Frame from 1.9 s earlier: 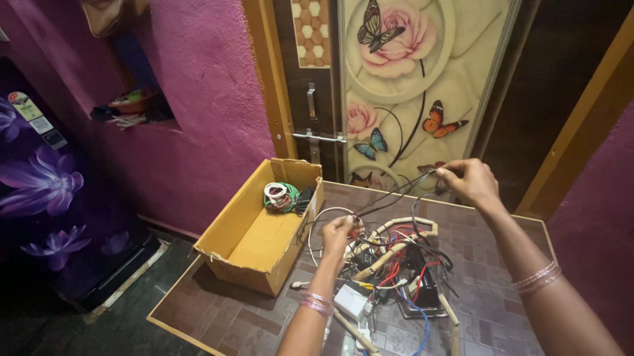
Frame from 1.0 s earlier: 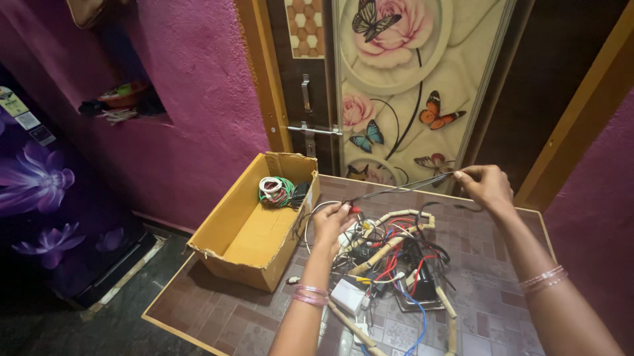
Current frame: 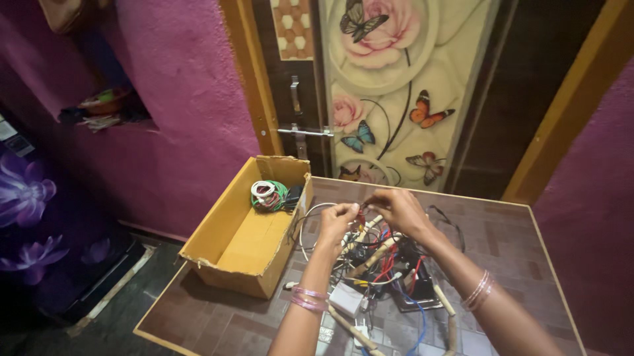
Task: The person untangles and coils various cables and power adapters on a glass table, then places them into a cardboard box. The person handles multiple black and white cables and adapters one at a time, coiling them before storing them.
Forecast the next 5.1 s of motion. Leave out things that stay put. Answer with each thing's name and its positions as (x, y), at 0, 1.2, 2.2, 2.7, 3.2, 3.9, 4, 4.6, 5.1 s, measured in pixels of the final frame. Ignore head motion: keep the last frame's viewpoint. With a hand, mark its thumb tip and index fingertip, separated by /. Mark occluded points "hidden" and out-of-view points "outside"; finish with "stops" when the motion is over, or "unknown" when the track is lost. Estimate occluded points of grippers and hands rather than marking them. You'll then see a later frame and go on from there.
left hand: (356, 208)/(359, 210) (343, 202)/(349, 205) (351, 204)/(350, 208) (348, 211)/(346, 213) (356, 213)/(356, 214) (355, 208)/(356, 211) (354, 210)/(351, 213) (355, 220)/(353, 213) (380, 213)/(377, 196)
right hand: (374, 208)/(367, 199) (396, 191)/(389, 190) (372, 211)/(374, 211) (377, 198)/(376, 196) (370, 219)/(369, 208) (376, 213)/(377, 203) (377, 209)/(376, 202) (386, 196)/(382, 186) (376, 204)/(363, 182)

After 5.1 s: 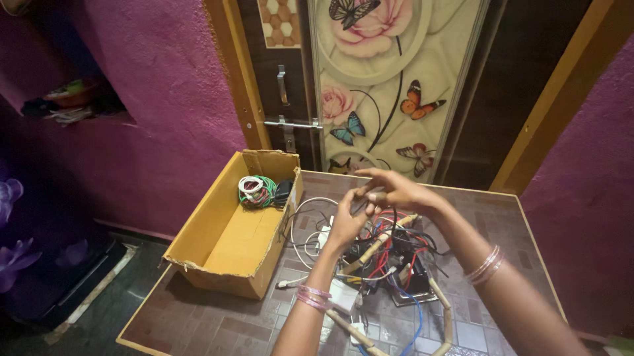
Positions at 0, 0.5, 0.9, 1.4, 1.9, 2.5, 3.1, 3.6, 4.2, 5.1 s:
black RCA cable with red, white and yellow plugs: (367, 198) (375, 185) (359, 197) (359, 195) (361, 187) (401, 162) (424, 162) (380, 181) (357, 173) (350, 195)
left hand: (373, 207)/(370, 190) (353, 189)/(365, 185) (323, 189)/(333, 184) (328, 191)/(339, 184) (308, 187)/(313, 175) (387, 188)/(382, 168) (360, 197)/(361, 213) (363, 180)/(368, 196) (306, 158)/(315, 161) (341, 180)/(344, 173)
right hand: (370, 199)/(355, 175) (382, 191)/(377, 184) (400, 230)/(394, 222) (389, 237)/(391, 227) (404, 197)/(403, 203) (390, 170)/(383, 166) (472, 135)/(469, 131) (382, 188)/(378, 170) (402, 193)/(402, 202) (378, 214)/(382, 210)

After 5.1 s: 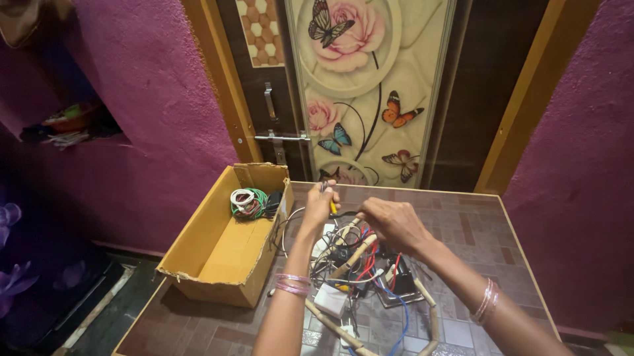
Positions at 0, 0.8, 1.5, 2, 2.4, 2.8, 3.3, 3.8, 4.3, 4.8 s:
black RCA cable with red, white and yellow plugs: (337, 203) (343, 200) (367, 196) (339, 193) (323, 198) (344, 211) (340, 212) (332, 214) (349, 212) (362, 201)
left hand: (329, 189)/(332, 182) (345, 193)/(344, 191) (364, 196)/(372, 202) (324, 179)/(330, 177) (316, 184)/(319, 177) (347, 209)/(353, 197) (344, 205)/(348, 194) (331, 206)/(337, 198) (352, 211)/(362, 205) (353, 193)/(367, 198)
right hand: (362, 219)/(365, 215) (351, 225)/(351, 221) (375, 181)/(377, 182) (364, 212)/(364, 224) (358, 236)/(366, 239) (358, 228)/(364, 224) (362, 222)/(368, 214) (357, 227)/(364, 220) (362, 202)/(367, 199) (367, 181)/(364, 190)

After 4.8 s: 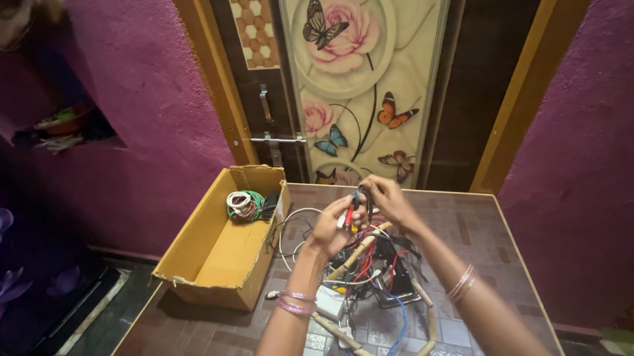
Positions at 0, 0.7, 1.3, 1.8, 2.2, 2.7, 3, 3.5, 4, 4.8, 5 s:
black RCA cable with red, white and yellow plugs: (359, 203) (323, 186) (340, 202) (359, 207) (352, 198) (326, 196) (342, 211) (327, 208) (346, 218) (357, 218) (370, 220)
left hand: (349, 195)/(364, 199) (307, 171)/(317, 168) (344, 200)/(347, 196) (371, 222)/(374, 207) (352, 203)/(362, 190) (334, 198)/(332, 178) (349, 228)/(353, 206) (332, 213)/(338, 194) (344, 233)/(355, 208) (365, 239)/(373, 215) (377, 240)/(383, 229)
right hand: (364, 183)/(361, 192) (372, 224)/(372, 225) (355, 230)/(357, 228) (369, 189)/(369, 186) (372, 195)/(367, 205) (358, 254)/(355, 237) (362, 236)/(359, 229) (369, 238)/(363, 231) (366, 231)/(363, 225) (368, 216)/(367, 216) (368, 204)/(369, 201)

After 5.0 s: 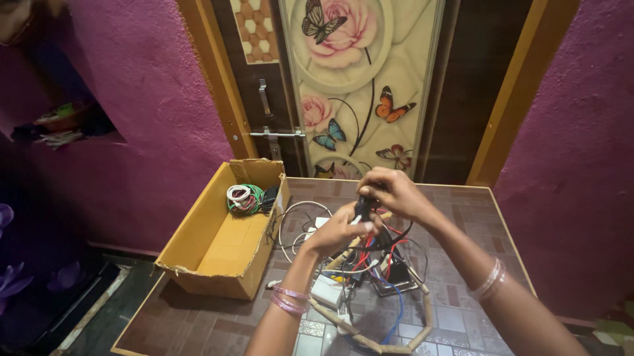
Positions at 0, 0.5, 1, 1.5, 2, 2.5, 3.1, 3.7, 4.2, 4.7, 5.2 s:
black RCA cable with red, white and yellow plugs: (365, 207) (350, 197) (302, 169) (292, 166) (341, 191) (334, 175) (302, 155) (339, 181) (317, 165) (283, 140) (251, 167)
left hand: (371, 226)/(376, 216) (343, 189)/(347, 198) (294, 154)/(300, 152) (297, 162)/(293, 149) (336, 185)/(349, 194) (322, 163)/(336, 174) (286, 140)/(316, 145) (343, 183)/(345, 191) (311, 151)/(319, 164) (260, 127)/(271, 137) (250, 148)/(256, 162)
right hand: (362, 191)/(363, 188) (352, 178)/(351, 180) (335, 196)/(338, 194) (337, 201)/(341, 201) (345, 178)/(346, 174) (353, 174)/(346, 183) (331, 213)/(329, 217) (346, 175)/(346, 169) (345, 195)/(344, 188) (367, 182)/(362, 178) (387, 203)/(379, 193)

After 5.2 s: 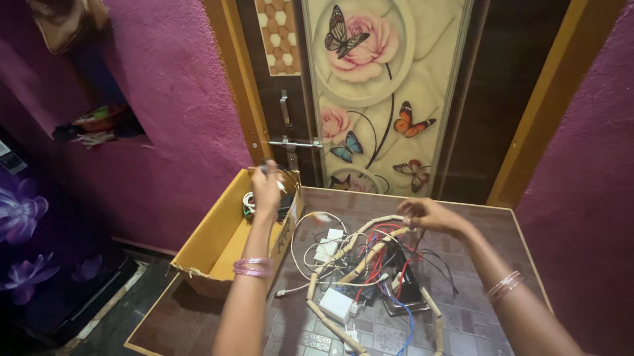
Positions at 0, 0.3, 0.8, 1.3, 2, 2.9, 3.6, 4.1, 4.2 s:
black RCA cable with red, white and yellow plugs: (271, 178) (307, 182) (321, 192) (343, 194) (338, 185) (321, 182) (312, 192) (363, 207) (364, 208)
left hand: (271, 160)/(277, 174) (317, 168)/(316, 182) (324, 185)/(323, 198) (347, 196)/(352, 202) (336, 179)/(347, 187) (330, 184)/(326, 182) (317, 182)/(322, 181) (353, 201)/(370, 211) (361, 204)/(372, 214)
right hand: (407, 223)/(399, 212) (368, 213)/(371, 189) (365, 203)/(362, 205) (369, 181)/(367, 189) (357, 189)/(358, 197) (347, 210)/(341, 200) (343, 238)/(336, 229) (367, 207)/(363, 205) (370, 206)/(366, 204)

